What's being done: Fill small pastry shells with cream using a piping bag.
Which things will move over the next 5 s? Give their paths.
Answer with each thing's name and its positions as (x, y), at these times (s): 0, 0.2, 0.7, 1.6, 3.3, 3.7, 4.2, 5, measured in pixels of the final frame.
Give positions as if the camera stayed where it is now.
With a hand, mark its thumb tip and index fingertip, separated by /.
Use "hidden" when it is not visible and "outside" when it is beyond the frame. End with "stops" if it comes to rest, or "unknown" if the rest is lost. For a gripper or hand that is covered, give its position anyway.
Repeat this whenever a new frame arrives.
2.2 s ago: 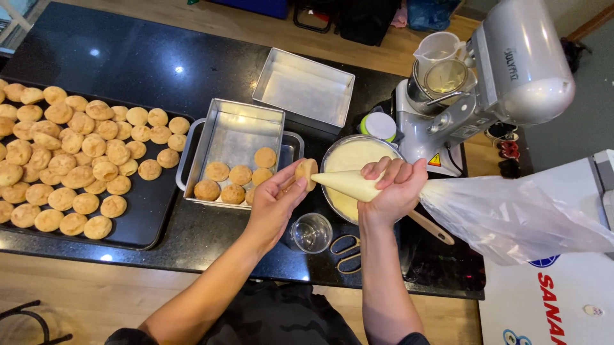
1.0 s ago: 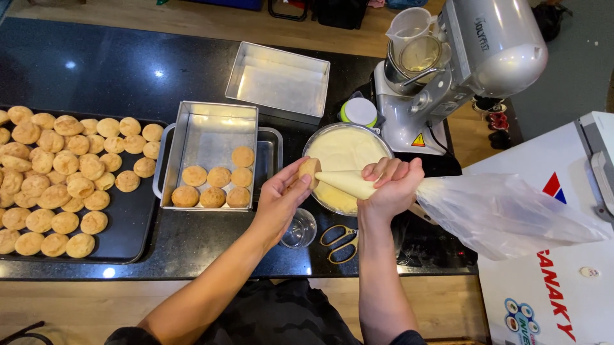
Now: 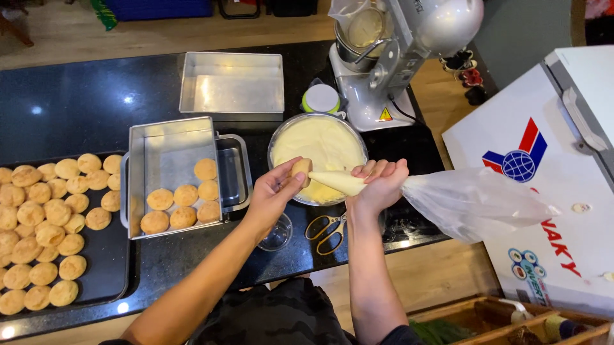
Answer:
clear piping bag with cream: (417, 190) (422, 194) (423, 199) (450, 229) (325, 121) (362, 148) (419, 173) (430, 192)
round golden pastry shell: (301, 171) (309, 169) (310, 172) (215, 151) (173, 170) stops
round golden pastry shell: (72, 267) (72, 267) (72, 267) (72, 267) (72, 267) (72, 267) (123, 234) (240, 157)
left hand: (302, 177)/(303, 159) (313, 181)/(309, 157) (314, 183)/(313, 162) (219, 165)/(218, 143) (339, 136)/(333, 114) (51, 212)/(41, 212) (78, 251)/(73, 257) (230, 163)/(236, 150)
right hand: (405, 159)/(385, 184) (413, 165)/(393, 186) (414, 169)/(394, 190) (447, 199)/(424, 212) (329, 117)/(340, 120) (359, 139)/(344, 147) (414, 158)/(380, 162) (430, 169)/(391, 181)

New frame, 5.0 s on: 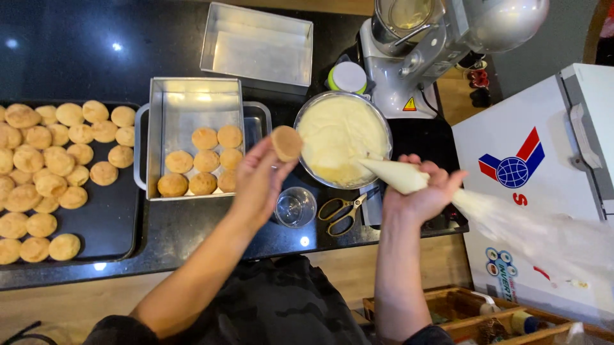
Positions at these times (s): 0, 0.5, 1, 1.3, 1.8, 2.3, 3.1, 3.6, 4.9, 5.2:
clear piping bag with cream: (470, 203) (452, 183) (452, 173) (448, 172) (446, 172) (447, 174) (444, 173) (448, 180) (464, 215) (462, 215)
round golden pastry shell: (286, 144) (322, 152) (324, 157) (325, 157) (327, 157) (335, 155) (348, 159) (351, 159) (355, 174) (352, 187)
left hand: (275, 148)/(280, 135) (309, 158)/(316, 142) (325, 170)/(322, 143) (326, 170)/(323, 143) (327, 170)/(325, 144) (333, 163)/(334, 145) (345, 165)/(346, 151) (353, 168)/(350, 149) (346, 186)/(357, 164) (335, 193)/(355, 178)
right hand: (471, 182)/(433, 187) (446, 152)/(406, 167) (432, 141)/(404, 170) (426, 141)/(403, 170) (422, 141)/(402, 167) (431, 148)/(409, 170) (432, 150)/(413, 173) (432, 157)/(414, 174) (449, 187)/(430, 204) (450, 187)/(430, 205)

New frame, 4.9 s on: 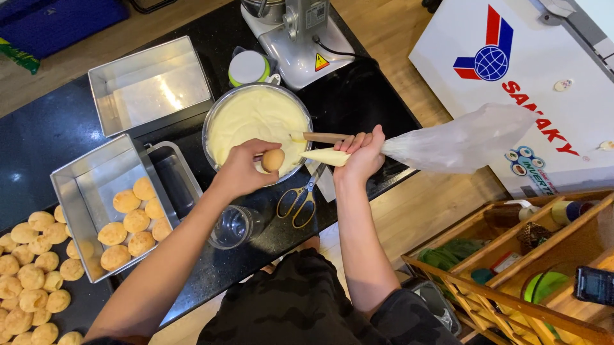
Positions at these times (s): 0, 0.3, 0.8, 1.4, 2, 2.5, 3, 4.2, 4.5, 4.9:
clear piping bag with cream: (408, 149) (404, 149) (404, 156) (367, 141) (398, 152) (377, 148) (335, 140) (147, 146) (147, 143) (136, 145)
round golden pastry shell: (272, 159) (282, 172) (259, 158) (245, 151) (278, 166) (192, 175) (99, 203) stops
round golden pastry shell: (59, 301) (59, 301) (59, 301) (59, 301) (59, 301) (59, 301) (59, 301) (59, 301) (48, 282) (56, 242)
left hand: (276, 174)/(279, 147) (274, 184)/(288, 160) (263, 170)/(262, 146) (237, 148)/(242, 141) (275, 182)/(280, 157) (199, 193)/(192, 166) (96, 202)/(104, 187) (55, 274)/(32, 285) (52, 279)/(32, 288) (47, 256)/(48, 236)
right hand: (380, 126)/(366, 153) (381, 126)/(366, 154) (378, 128)/(362, 156) (334, 121)/(324, 152) (376, 123)/(357, 152) (367, 123)/(356, 152) (322, 116)/(316, 149) (131, 131)/(138, 164) (128, 133)/(137, 166) (103, 139)/(117, 176)

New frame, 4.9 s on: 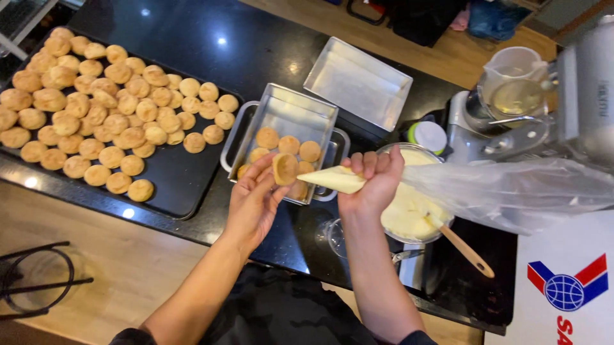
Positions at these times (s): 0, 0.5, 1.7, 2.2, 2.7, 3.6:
clear piping bag with cream: (427, 179) (493, 222) (507, 254) (500, 253) (518, 276) (508, 282)
round golden pastry shell: (285, 169) (351, 187) (406, 207) (408, 209) (419, 218) (422, 225)
left hand: (271, 172)/(273, 154) (349, 200)/(349, 171) (409, 219)/(409, 193) (411, 221)/(411, 196) (422, 231)/(423, 207) (428, 236)/(425, 217)
right hand: (398, 148)/(383, 177) (478, 176)/(439, 203) (509, 217)/(477, 231) (503, 222)/(477, 234) (518, 244)/(486, 254) (514, 257)/(483, 263)

